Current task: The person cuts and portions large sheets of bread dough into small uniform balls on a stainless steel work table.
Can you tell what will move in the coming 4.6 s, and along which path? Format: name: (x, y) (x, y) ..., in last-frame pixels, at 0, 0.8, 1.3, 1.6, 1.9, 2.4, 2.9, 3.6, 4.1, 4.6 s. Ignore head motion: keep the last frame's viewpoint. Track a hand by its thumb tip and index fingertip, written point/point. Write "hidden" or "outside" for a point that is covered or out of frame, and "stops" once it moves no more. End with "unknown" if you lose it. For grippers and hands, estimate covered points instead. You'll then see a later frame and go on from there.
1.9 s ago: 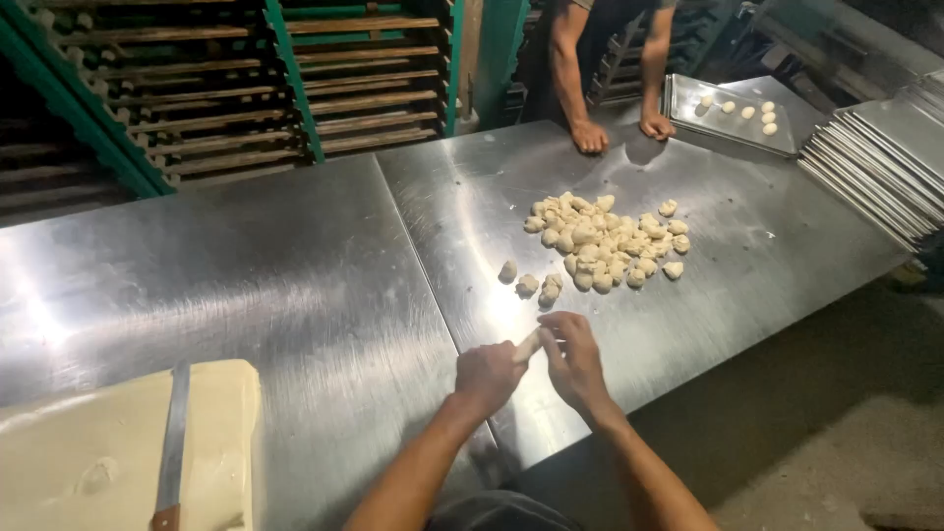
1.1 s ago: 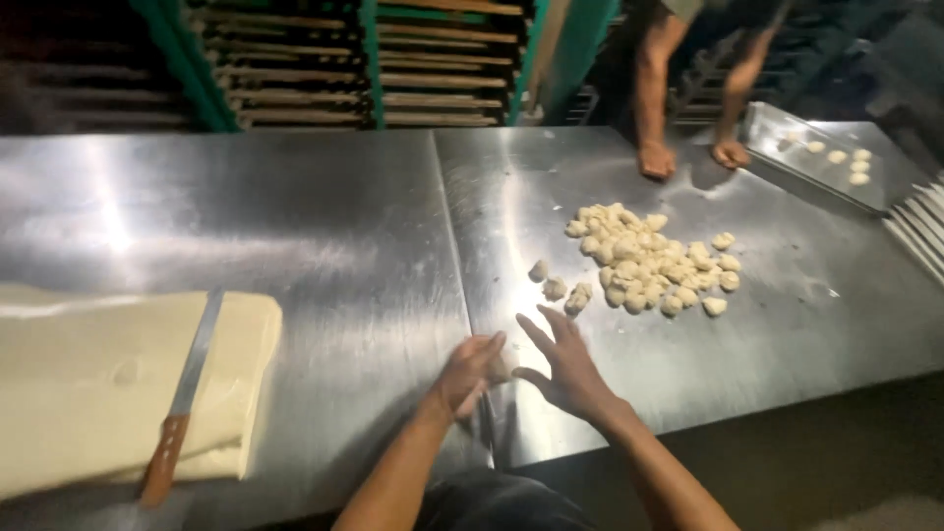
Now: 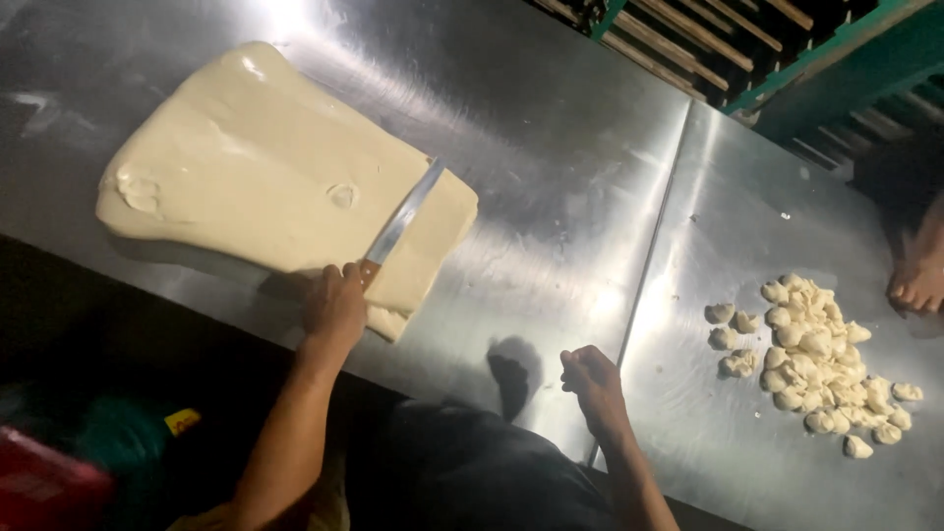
long knife with wooden handle: (383, 242) (426, 259) (413, 344) (391, 353) (413, 331) (442, 299) (469, 250) (353, 410) (459, 309) hidden
small lump of dough: hidden hidden hidden hidden (710, 376) (690, 363) stops
thick strip of dough: hidden hidden hidden hidden hidden hidden (495, 250) (466, 299) (528, 362) (376, 225)
left hand: (359, 288)/(351, 277) (427, 294)/(422, 300) (452, 387)/(441, 380) (441, 384)/(434, 384) (459, 369)/(440, 347) (468, 340)/(472, 288) (482, 283)/(487, 243) (336, 528)/(350, 472) (457, 355)/(471, 328) (305, 318)/(276, 272)
right hand: (567, 354)/(566, 365) (534, 384)/(537, 395) (532, 333)/(532, 332) (618, 331)/(619, 333) (651, 338)/(659, 333) (491, 254)/(504, 233) (494, 250)/(507, 247) (519, 297)/(532, 291) (603, 350)/(614, 349) (435, 182)/(442, 111)

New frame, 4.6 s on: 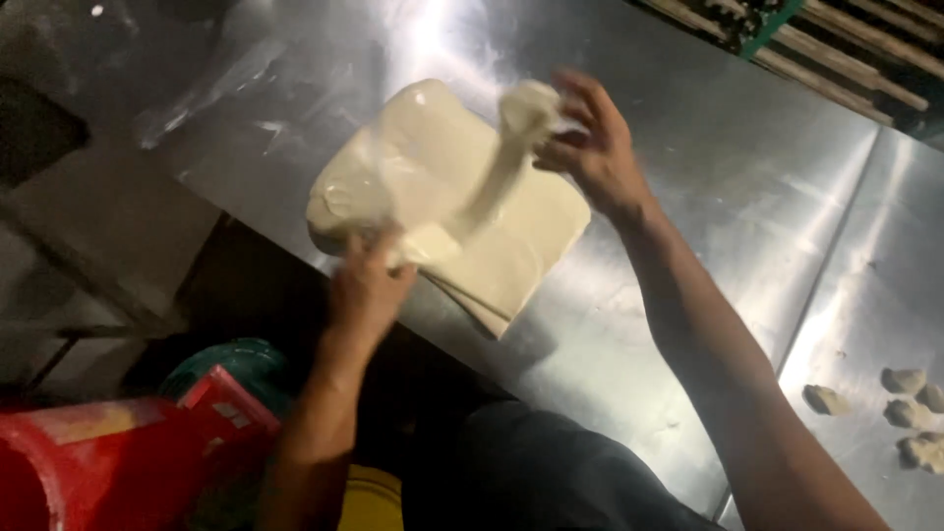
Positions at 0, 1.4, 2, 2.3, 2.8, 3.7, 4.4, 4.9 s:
long knife with wooden handle: hidden (491, 299) (437, 371) (541, 308) (373, 219) (520, 224) (395, 407) (524, 249)
thick strip of dough: (484, 199) (374, 158) stops
thick strip of dough: hidden (532, 270) (611, 362) (604, 364) (453, 168) (421, 161) stops
dough strip with rounded end: hidden hidden hidden hidden hidden (548, 218) (565, 272) (655, 259)
left hand: (413, 269)/(396, 225) (464, 347)/(485, 302) (438, 414)/(449, 380) (525, 348)/(535, 320) (415, 282)/(392, 223) (499, 252)/(517, 207) (361, 467)/(386, 409) (511, 281)/(507, 293)
right hand: (541, 144)/(555, 79) (570, 231)/(584, 226) (714, 358)/(731, 355) (688, 325)/(707, 321) (554, 134)/(581, 82) (552, 201)/(563, 193) (637, 284)/(659, 272) (746, 222)/(760, 218)

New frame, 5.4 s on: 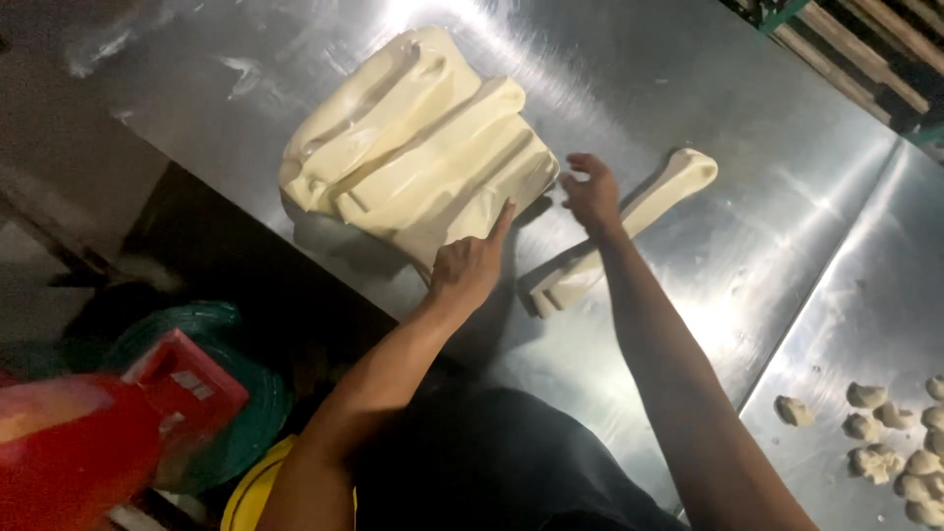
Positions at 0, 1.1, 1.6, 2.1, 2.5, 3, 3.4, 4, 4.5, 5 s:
long knife with wooden handle: (509, 209) (413, 321) (434, 230) (446, 254) stops
small lump of dough: (794, 410) (794, 410) (794, 410) (794, 410) (794, 410) (852, 488) hidden hidden hidden hidden
dough strip with rounded end: (627, 226) (627, 226) (627, 226) (627, 226) (627, 226) (627, 226) (627, 226) (627, 226) (653, 290) (625, 281)
long rope of dough: hidden (505, 222) (489, 230) (597, 422) outside (765, 516) (747, 515) (713, 499) (705, 491) (702, 484)
left hand: (484, 253)/(504, 196) (370, 379)/(395, 336) (415, 277)/(423, 234) (511, 347)/(521, 345) (701, 492)/(718, 480) (666, 484)/(682, 457) (637, 481)/(649, 465) (626, 473)/(612, 415) (556, 318)/(568, 279) (671, 397)/(659, 335)
right hand: (562, 176)/(568, 158) (566, 155)/(570, 140) (547, 195)/(564, 204) (677, 476)/(704, 487) outside (846, 473)/(852, 466) (701, 505)/(700, 484) (694, 496)/(693, 472) (690, 491)/(686, 470) (696, 495)/(696, 474)

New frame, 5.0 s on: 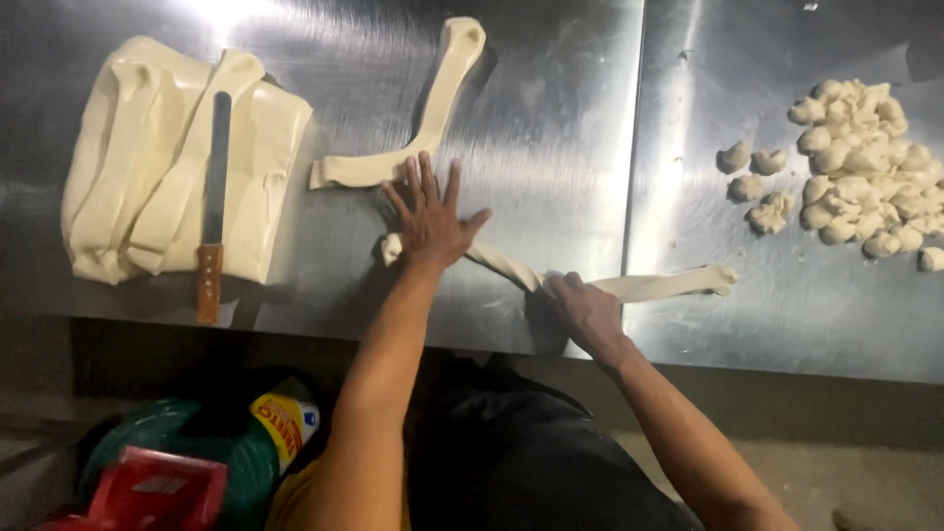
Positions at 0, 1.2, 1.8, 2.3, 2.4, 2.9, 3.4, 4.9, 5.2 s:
long rope of dough: (553, 285) (527, 296) (579, 272) (635, 268) (641, 267) (741, 265) (744, 268) (581, 238) (603, 270)
left hand: (488, 222)/(455, 171) (580, 368)/(572, 309) (709, 371)/(716, 312) (736, 357)/(736, 304) (749, 365)/(746, 309) (859, 369)/(858, 302) (932, 338)/(931, 275) (682, 182)/(661, 188) (694, 200)/(654, 209)
right hand: (555, 297)/(549, 279) (701, 312)/(706, 297) (750, 395)/(747, 375) (747, 441)/(757, 434) (737, 456)/(744, 450) outside outside (681, 325)/(682, 329) (866, 278)/(886, 276)

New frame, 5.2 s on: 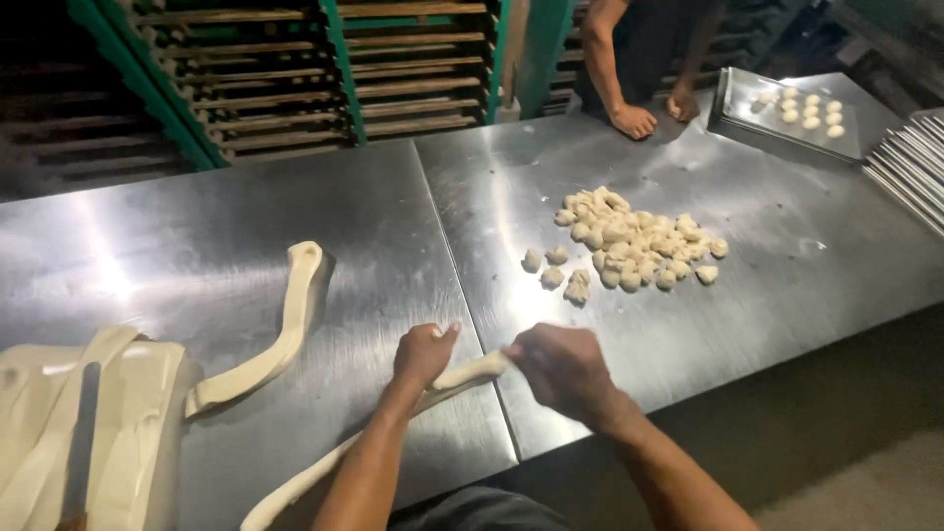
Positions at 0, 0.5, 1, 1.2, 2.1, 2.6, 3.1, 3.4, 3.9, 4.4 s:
long rope of dough: (386, 420) (369, 424) (433, 384) (453, 372) (384, 412) (431, 388) (403, 404) (385, 415) (350, 436) (311, 457)
left hand: (458, 332)/(442, 348) (527, 333)/(517, 338) (513, 336)/(509, 341) (475, 319)/(473, 319) (535, 324)/(533, 325) (463, 325)/(469, 285) (501, 349)/(498, 345) (498, 336)/(495, 338) (492, 339)/(492, 301) (520, 307)/(518, 314)
right hand: (508, 353)/(519, 347) (543, 317)/(540, 300) (529, 315)/(524, 331) (492, 365)/(482, 377) (549, 294)/(546, 312) (461, 326)/(466, 297) (491, 309)/(491, 310) (505, 342)/(505, 363) (504, 328)/(499, 312) (536, 285)/(532, 307)

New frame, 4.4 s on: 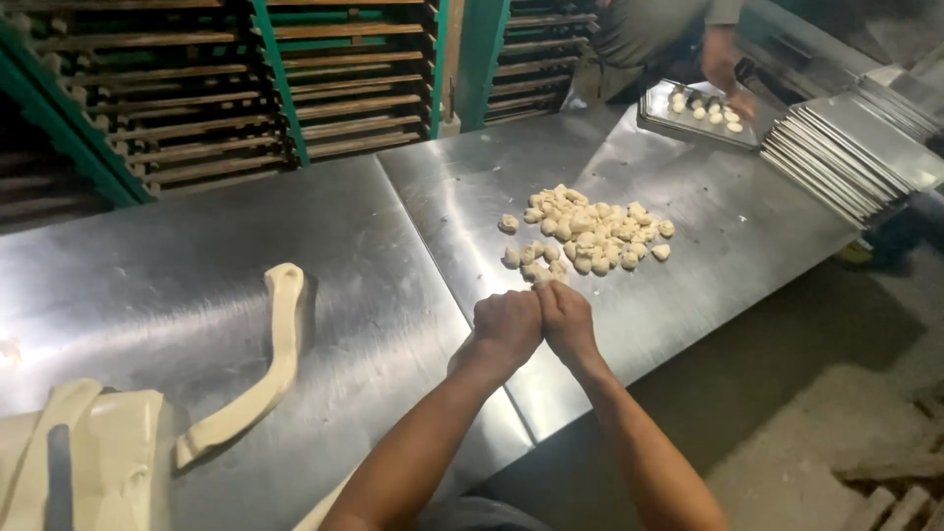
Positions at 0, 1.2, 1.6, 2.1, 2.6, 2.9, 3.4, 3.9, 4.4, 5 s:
long rope of dough: (342, 491) (377, 468) (374, 471) (428, 402) (473, 345) (496, 315) (390, 448) hidden hidden (429, 414)
left hand: (528, 306)/(526, 314) (504, 336)/(504, 339) (500, 329)/(487, 295) (534, 291)/(529, 296) (453, 336)/(451, 300) (497, 328)/(488, 334) (507, 334)/(506, 336) (471, 335)/(468, 300) (525, 327)/(518, 323) (453, 346)/(452, 322)
right hand: (541, 284)/(538, 306) (534, 344)/(532, 365) (509, 331)/(503, 314) (546, 261)/(538, 278) (460, 345)/(464, 324) (515, 302)/(512, 294) (514, 307)/(513, 325) (486, 339)/(485, 319) (523, 283)/(517, 288) (484, 356)/(483, 335)

